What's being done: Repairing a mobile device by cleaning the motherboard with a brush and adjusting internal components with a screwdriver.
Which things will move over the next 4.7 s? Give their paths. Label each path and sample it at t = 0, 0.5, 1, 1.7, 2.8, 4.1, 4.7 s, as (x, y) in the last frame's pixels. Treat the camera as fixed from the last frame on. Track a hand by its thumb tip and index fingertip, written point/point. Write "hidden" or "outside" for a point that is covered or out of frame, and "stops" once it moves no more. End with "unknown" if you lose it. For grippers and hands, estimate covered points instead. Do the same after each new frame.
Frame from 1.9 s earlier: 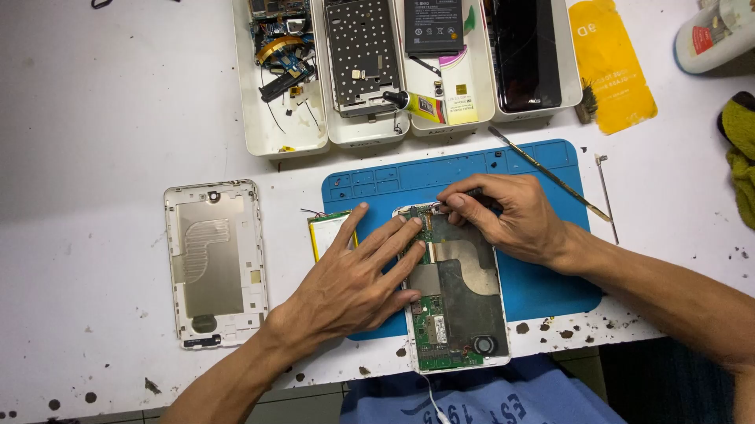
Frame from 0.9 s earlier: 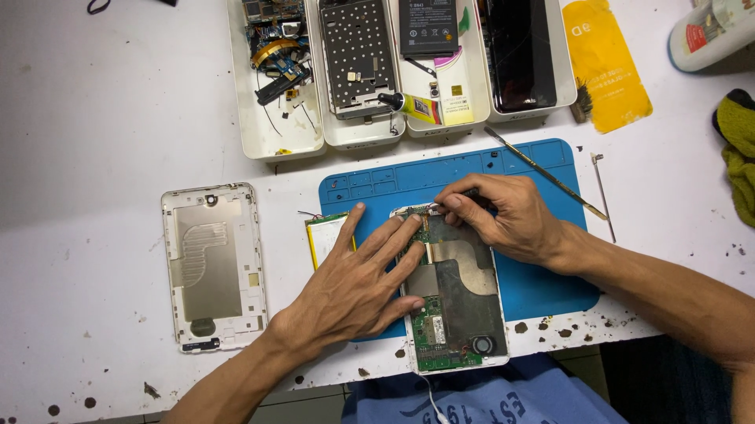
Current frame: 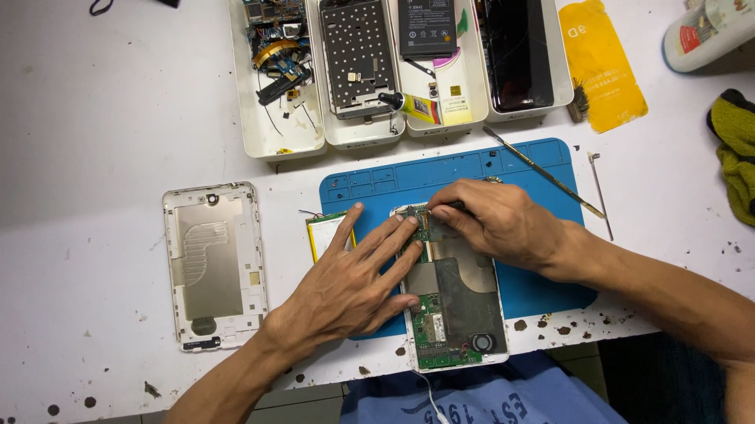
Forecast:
small black-handled screwdriver: (454, 204) (433, 203) (424, 209) hidden hidden hidden hidden
right hand: (437, 215)/(433, 206) (419, 216)/(423, 206) (418, 221)/(401, 198) (423, 219)/(399, 202) (420, 215)/(415, 203) (423, 223)/(415, 211) (418, 217)/(404, 202)

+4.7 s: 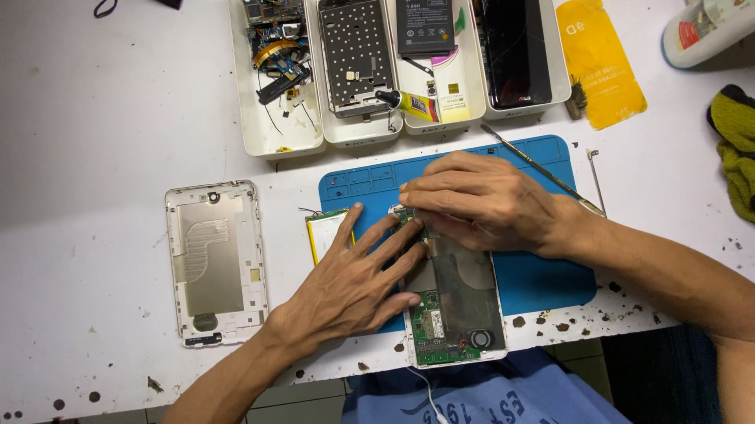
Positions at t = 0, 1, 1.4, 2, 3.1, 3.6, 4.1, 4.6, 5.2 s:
right hand: (415, 213)/(401, 198) (423, 217)/(404, 204) (418, 206)/(417, 197) (420, 213)/(410, 203) (425, 216)/(402, 198) (420, 208)/(411, 198) (429, 214)/(404, 205) (421, 216)/(402, 198) (415, 208)/(411, 201)

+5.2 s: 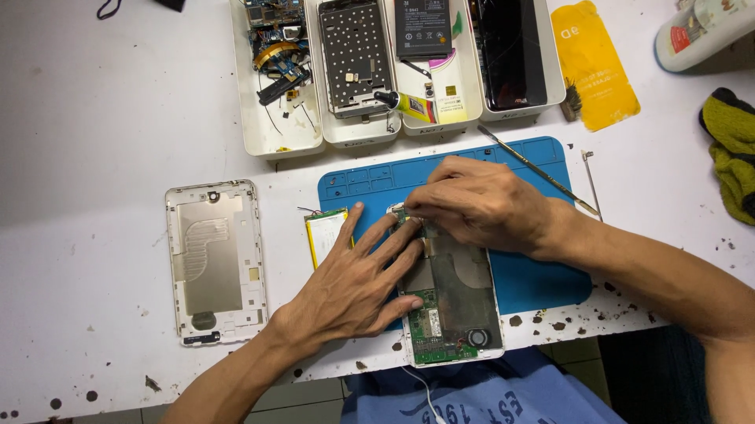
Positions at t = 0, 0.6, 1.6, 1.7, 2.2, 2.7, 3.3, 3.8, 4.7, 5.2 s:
left hand: (423, 301)/(419, 245) (422, 299)/(418, 246) (373, 252)/(395, 235) (366, 259)/(408, 246) (381, 260)/(401, 247) (409, 283)/(420, 250) (414, 286)/(422, 246) (421, 290)/(432, 244) stops
right hand: (412, 207)/(408, 200) (420, 201)/(412, 197) (530, 268)/(531, 252) (528, 274)/(531, 252) (537, 277)/(537, 250) (520, 263)/(514, 240) (478, 309)/(458, 250) (494, 328)/(475, 280) (484, 320)/(460, 254) (499, 339)/(479, 281)

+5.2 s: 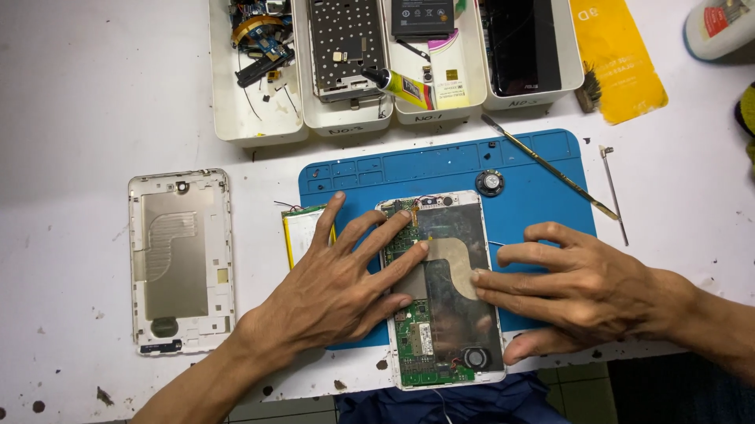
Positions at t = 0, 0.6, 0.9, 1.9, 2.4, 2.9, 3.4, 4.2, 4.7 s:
wooden-handled cleaning brush: (589, 90) (589, 90) (589, 90) (589, 90) (566, 121) (540, 157) (510, 199) (481, 220) (478, 213)
left hand: (411, 300)/(425, 247) (369, 255)/(388, 242) (355, 235)/(375, 228) (372, 258)/(384, 242) (365, 241)/(370, 235) (353, 235)/(358, 219) (383, 247)/(384, 235) (428, 347)/(422, 316) (420, 357)/(405, 316)
right hand: (502, 361)/(480, 292) (484, 342)/(446, 254) (507, 351)/(476, 280) (587, 84)/(611, 42) unknown

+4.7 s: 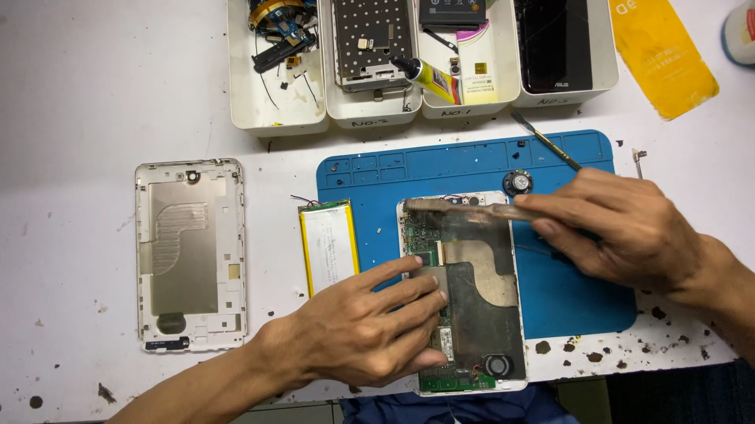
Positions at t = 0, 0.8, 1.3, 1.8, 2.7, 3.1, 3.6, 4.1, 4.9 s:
wooden-handled cleaning brush: (513, 212) (502, 218) (497, 229) (501, 227) (510, 202) (513, 209) (519, 201) (515, 222) (508, 240)
left hand: (451, 363)/(432, 318) (454, 361)/(431, 319) (454, 360)/(427, 320) (455, 359)/(427, 320) (455, 359)/(429, 321) (453, 348)/(427, 307) (437, 299)/(419, 261) (438, 299)/(416, 265) (342, 189)/(344, 171)
right hand: (533, 228)/(520, 201) (521, 241)/(508, 206) (515, 245)/(502, 216) (521, 238)/(512, 207) (525, 220)/(518, 191) (532, 222)/(523, 191) (535, 220)/(528, 191) (534, 234)/(524, 210) (525, 251)/(516, 224)

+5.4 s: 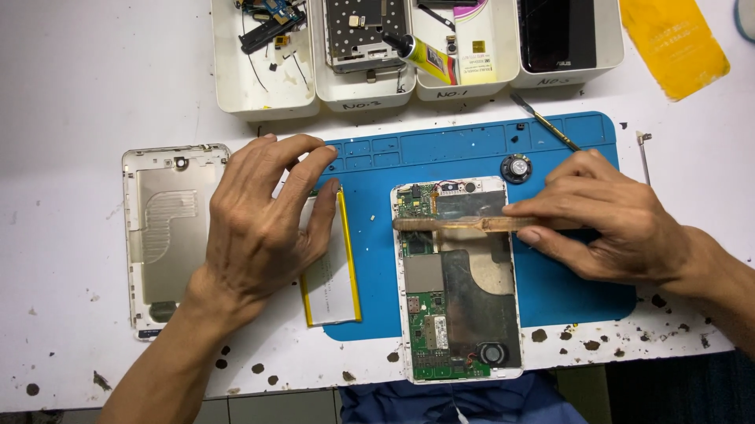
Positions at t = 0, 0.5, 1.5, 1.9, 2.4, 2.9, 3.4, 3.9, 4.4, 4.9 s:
wooden-handled cleaning brush: (504, 224) (500, 235) (500, 208) (496, 211) (501, 201) (503, 200) (507, 199) (539, 153) (517, 197) (529, 180)
left hand: (331, 173)/(328, 154) (328, 174)/(332, 161) (332, 176)/(338, 168) (332, 176)/(336, 170) (333, 176)/(338, 171) (330, 176)/(338, 171) (333, 176)/(338, 171) (329, 175)/(335, 172) (337, 179)/(340, 170) (389, 231)/(401, 188)
right hand: (519, 237)/(512, 207) (517, 245)/(506, 217) (514, 224)/(506, 193) (509, 224)/(502, 192) (510, 220)/(503, 187) (517, 213)/(510, 183) (520, 215)/(513, 185) (572, 176)/(551, 150) (532, 212)/(522, 180) (542, 198)/(535, 168)

